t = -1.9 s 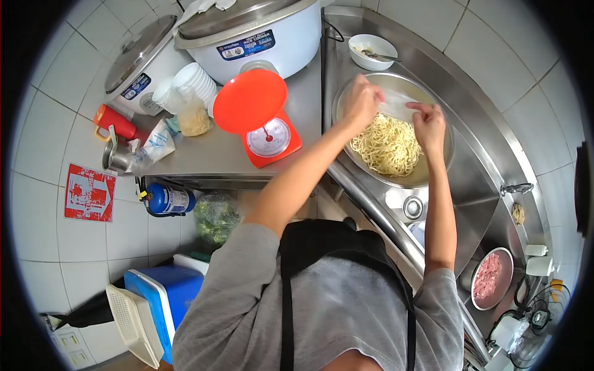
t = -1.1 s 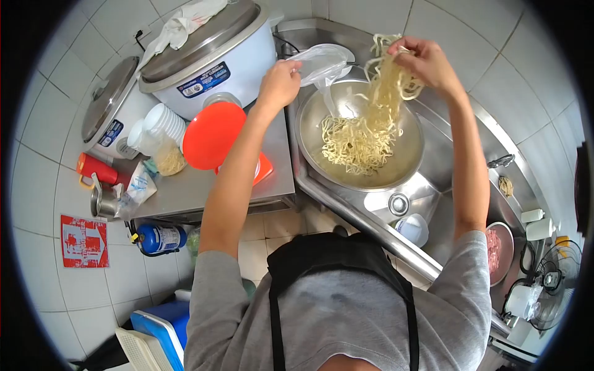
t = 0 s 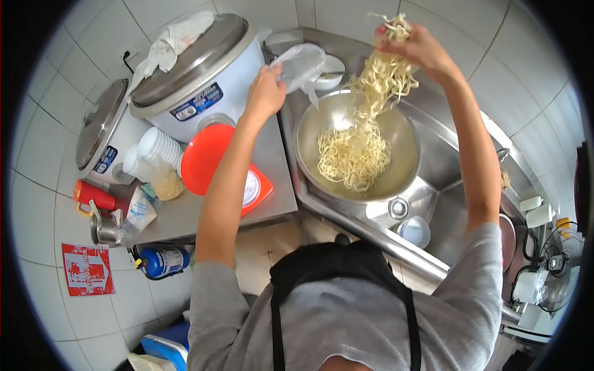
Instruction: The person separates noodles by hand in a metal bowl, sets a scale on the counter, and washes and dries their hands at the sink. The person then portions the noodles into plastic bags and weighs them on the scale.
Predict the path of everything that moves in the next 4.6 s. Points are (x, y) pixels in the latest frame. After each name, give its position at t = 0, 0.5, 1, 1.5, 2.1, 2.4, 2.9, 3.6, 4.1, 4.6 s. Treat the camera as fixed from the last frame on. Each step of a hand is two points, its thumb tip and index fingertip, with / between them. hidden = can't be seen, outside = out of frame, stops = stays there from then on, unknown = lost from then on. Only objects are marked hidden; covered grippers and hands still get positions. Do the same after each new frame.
clear plastic bag: (301, 69) (317, 94) (334, 92) (342, 122) (349, 116) (346, 124) (336, 116) (342, 146) (338, 153) (334, 152)
large handful of yellow noodles: (386, 70) (362, 144) (390, 92) (354, 130) (357, 123) hidden hidden hidden hidden hidden
small handful of yellow noodles: hidden hidden hidden hidden hidden (384, 109) (383, 46) (347, 125) hidden hidden
left hand: (280, 85)/(280, 67) (299, 104)/(295, 88) (326, 107)/(321, 80) (345, 137)/(349, 112) (349, 110)/(344, 92) (339, 100)/(339, 86) (325, 89)/(321, 90) (339, 130)/(346, 113) (328, 136)/(336, 119) (331, 135)/(330, 115)
right hand: (378, 47)/(380, 37) (353, 152)/(349, 134) (383, 81)/(382, 77) (351, 106)/(349, 114) (353, 153)/(358, 138) (382, 96)/(373, 79) (383, 10)/(378, 3) (352, 133)/(347, 125) (374, 120)/(367, 104) (350, 81)/(336, 75)

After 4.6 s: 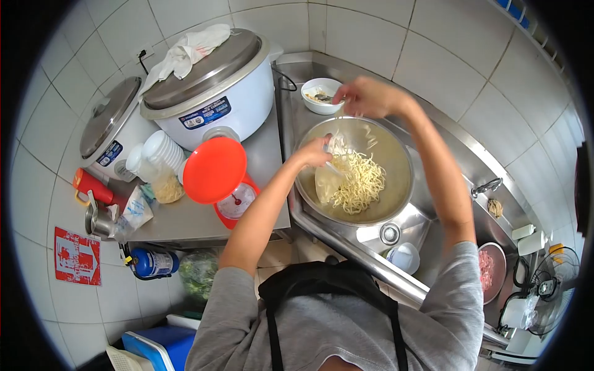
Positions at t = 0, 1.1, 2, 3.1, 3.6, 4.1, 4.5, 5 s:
clear plastic bag: (330, 174) (336, 174) (342, 176) (329, 155) (200, 143) (190, 157) (194, 155) (190, 159)
pinch of yellow noodle strands: hidden hidden hidden hidden hidden hidden (348, 169) (328, 82)
left hand: (329, 158)/(330, 139) (330, 167)/(330, 139) (337, 168)/(337, 137) (312, 147)/(322, 123) (171, 132)/(175, 104) (166, 150)/(167, 127) (167, 147)/(174, 127) (164, 156)/(161, 134)
right hand: (351, 109)/(338, 102) (350, 168)/(347, 154) (360, 139)/(355, 132) (346, 127)/(347, 127) (204, 93)/(203, 93) (293, 146)/(301, 140) (350, 158)/(347, 157) (334, 48)/(330, 47)

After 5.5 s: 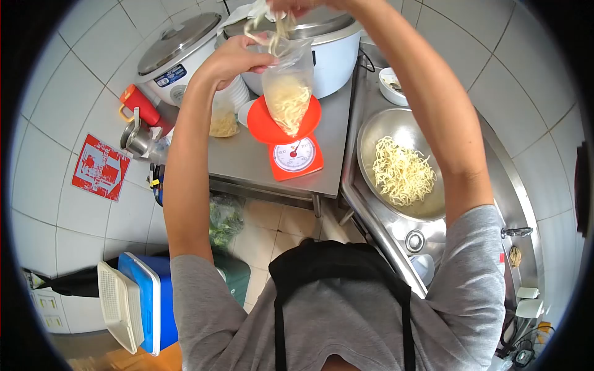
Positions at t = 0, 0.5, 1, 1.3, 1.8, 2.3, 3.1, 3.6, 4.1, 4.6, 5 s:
long yellow noodle strands: hidden hidden hidden hidden hidden hidden hidden (417, 47) (333, 39) (272, 45) (286, 64)
right hand: (277, 20)/(279, 18) (385, 185)/(389, 175) (424, 89)/(423, 88) unknown

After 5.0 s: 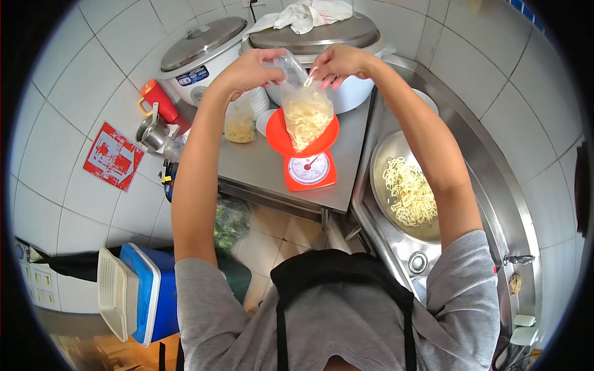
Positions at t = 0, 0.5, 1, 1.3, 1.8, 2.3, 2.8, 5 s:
clear plastic bag: (305, 105) (306, 105) (311, 105) (299, 101) (297, 94) (299, 98) (304, 105) (326, 109)
left hand: (283, 77)/(285, 56) (280, 76)/(287, 61) (305, 69)/(291, 71) (267, 71)/(270, 61) (314, 122)/(282, 84) (287, 101)/(255, 77) (273, 72)/(271, 72) outside
right hand: (319, 77)/(313, 73) (305, 74)/(311, 61) (324, 68)/(331, 71) (317, 48)/(319, 54) (322, 55)/(310, 47) (368, 68)/(359, 61) (286, 73)/(283, 71) (486, 10)/(487, 23)

